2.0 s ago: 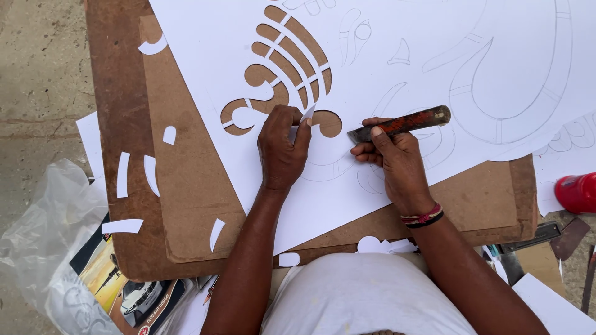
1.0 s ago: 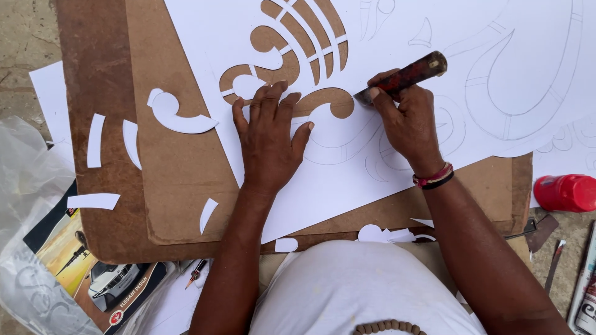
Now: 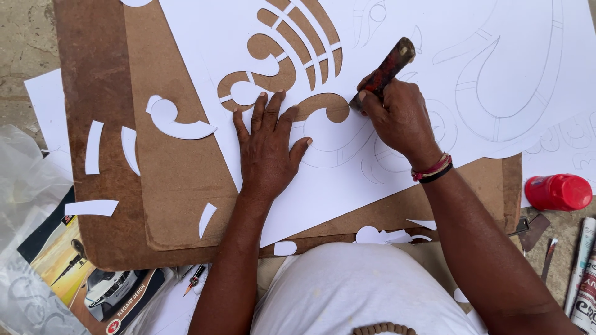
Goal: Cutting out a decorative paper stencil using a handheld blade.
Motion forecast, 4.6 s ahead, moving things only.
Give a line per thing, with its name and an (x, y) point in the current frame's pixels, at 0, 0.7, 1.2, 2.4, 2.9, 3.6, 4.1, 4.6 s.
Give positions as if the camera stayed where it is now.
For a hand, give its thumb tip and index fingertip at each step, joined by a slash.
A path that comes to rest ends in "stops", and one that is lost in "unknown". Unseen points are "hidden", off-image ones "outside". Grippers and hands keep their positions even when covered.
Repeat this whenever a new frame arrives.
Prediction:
red-handled cutting blade: (384, 73) (371, 104) (374, 91) (375, 82) (369, 85) (366, 86) (364, 90) (360, 95)
large white stencil sheet: (372, 86) (374, 93) (402, 97) (392, 121) stops
left hand: (309, 142)/(294, 110) (272, 150)/(244, 119) (304, 136)/(283, 102) (326, 201)/(299, 146) (329, 207)/(300, 146) stops
right hand: (364, 95)/(363, 104) (341, 115)/(336, 110) (348, 103)/(342, 96) (349, 94)/(347, 87) (342, 100)/(336, 97) (342, 103)/(334, 103) (342, 110)/(339, 105) (340, 117)/(337, 112)

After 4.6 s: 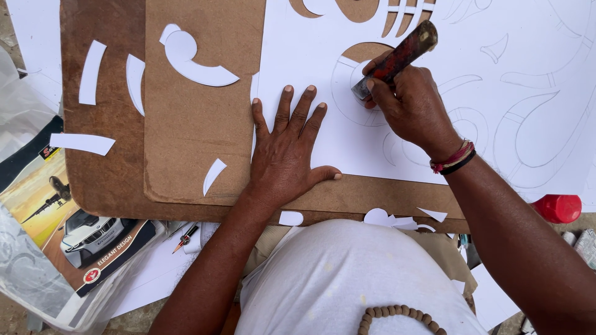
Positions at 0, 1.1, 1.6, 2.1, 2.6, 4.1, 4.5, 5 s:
red-handled cutting blade: (397, 61) (391, 69) (390, 72) (392, 78) (395, 83) (459, 94) (446, 107) (439, 40)
large white stencil sheet: (426, 92) (426, 92) (426, 92) (426, 92) (426, 92) (443, 89) (445, 84) (443, 67)
left hand: (340, 182)/(320, 107) (338, 179)/(321, 104) (337, 181)/(321, 106) (338, 179)/(323, 106) (338, 179)/(321, 107) (365, 164)/(347, 93) (366, 165)/(345, 93) (371, 163)/(346, 95)
right hand: (370, 82)/(366, 78) (375, 90)/(368, 85) (374, 93)/(369, 92) (381, 100)/(378, 98) (387, 108)/(381, 100) (426, 98)/(419, 93) (417, 114)/(408, 108) (403, 49)/(397, 40)

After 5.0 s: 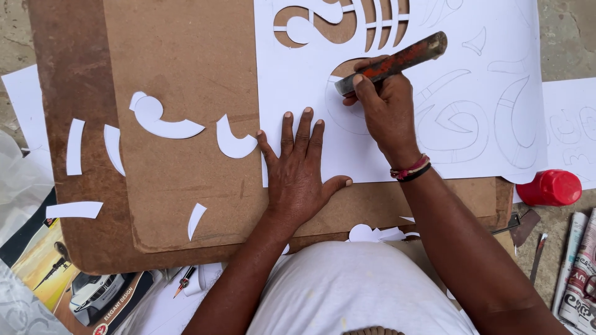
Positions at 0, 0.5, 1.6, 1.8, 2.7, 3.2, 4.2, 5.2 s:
red-handled cutting blade: (391, 65) (381, 58) (375, 57) (375, 57) (369, 69) (367, 78) (368, 96) (378, 109)
right hand: (360, 77)/(354, 70) (352, 72)/(347, 68) (350, 75)/(341, 72) (350, 77)/(343, 76) (346, 92)/(344, 91) (349, 102)/(345, 101) (359, 121)/(362, 120) (374, 131)/(369, 124)

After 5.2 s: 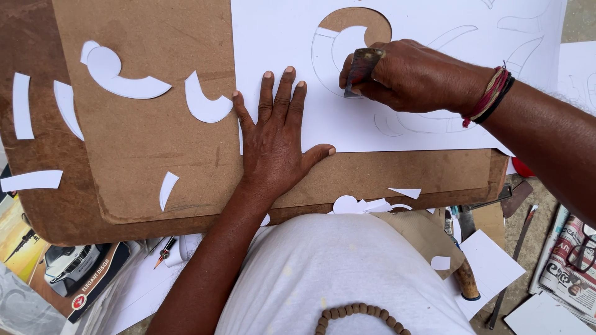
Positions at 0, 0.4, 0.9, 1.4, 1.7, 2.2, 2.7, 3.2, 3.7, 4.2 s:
red-handled cutting blade: (361, 69) (364, 71) (367, 77) (369, 139) (397, 123) (443, 93) (446, 98) (446, 105) (563, 170) outside
large white stencil sheet: (399, 74) (399, 74) (399, 74) (399, 74) (399, 74) (399, 74) (399, 74) (399, 74) (401, 32) outside
wide arc-shaped paper cutout: hidden hidden hidden (328, 72) (335, 61) (351, 57) (371, 42) outside outside hidden
left hand: (334, 154)/(299, 86) (335, 154)/(299, 86) (334, 154)/(300, 85) (332, 153)/(301, 84) (334, 142)/(304, 80) (336, 66)/(334, 38) (335, 43)/(339, 31) (289, 3)/outside (328, 127)/(328, 95) (330, 147)/(323, 108)
right hand: (356, 94)/(351, 86) (360, 96)/(352, 88) (363, 100)/(358, 94) (364, 123)/(355, 107) (371, 104)/(372, 90) (408, 88)/(405, 75) (414, 91)/(409, 80) (414, 98)/(410, 86) (547, 151)/(541, 147) outside

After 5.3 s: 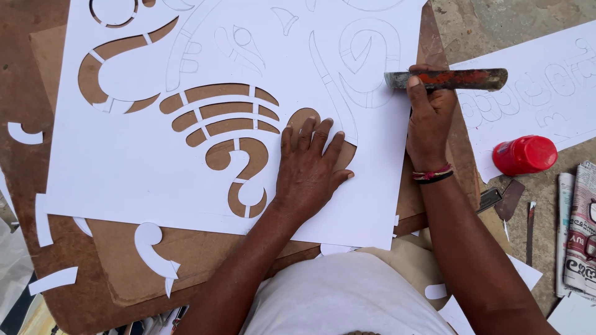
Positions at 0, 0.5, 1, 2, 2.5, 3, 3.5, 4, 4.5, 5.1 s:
red-handled cutting blade: (446, 80) (391, 124) (379, 121) (410, 99) (366, 57) (348, 69) (354, 54) (384, 52) (377, 56) (356, 59)
large white stencil sheet: (237, 107) (235, 135) stops
left hand: (350, 174)/(340, 137) (332, 149)/(321, 106) (331, 148)/(321, 106) (327, 137)/(316, 97) (333, 135)/(316, 92) (334, 135)/(317, 92) (333, 137)/(316, 92) (332, 138)/(314, 95) (332, 138)/(314, 94) (336, 143)/(317, 96)
right hand: (412, 78)/(411, 72) (362, 129)/(357, 125) (355, 127)/(352, 124) (378, 117)/(372, 116) (344, 75)/(337, 73) (337, 81)/(329, 78) (347, 72)/(340, 71) (363, 69)/(358, 68) (352, 70)/(352, 69) (349, 66)/(347, 66)

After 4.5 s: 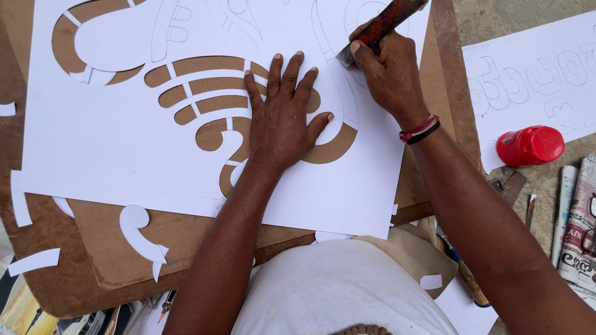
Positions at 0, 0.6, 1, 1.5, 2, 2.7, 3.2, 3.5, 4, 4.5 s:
red-handled cutting blade: (381, 27) (357, 31) (364, 31) (376, 42) (387, 61) (395, 83) (400, 94) (401, 97) (378, 41) (368, 40)
right hand: (353, 43)/(353, 43) (350, 39)/(347, 39) (348, 50)/(347, 50) (354, 64)/(351, 63) (364, 83)/(367, 90) (370, 104)/(368, 101) (375, 113)/(371, 113) (374, 114)/(369, 113) (346, 55)/(342, 50) (337, 56)/(337, 52)

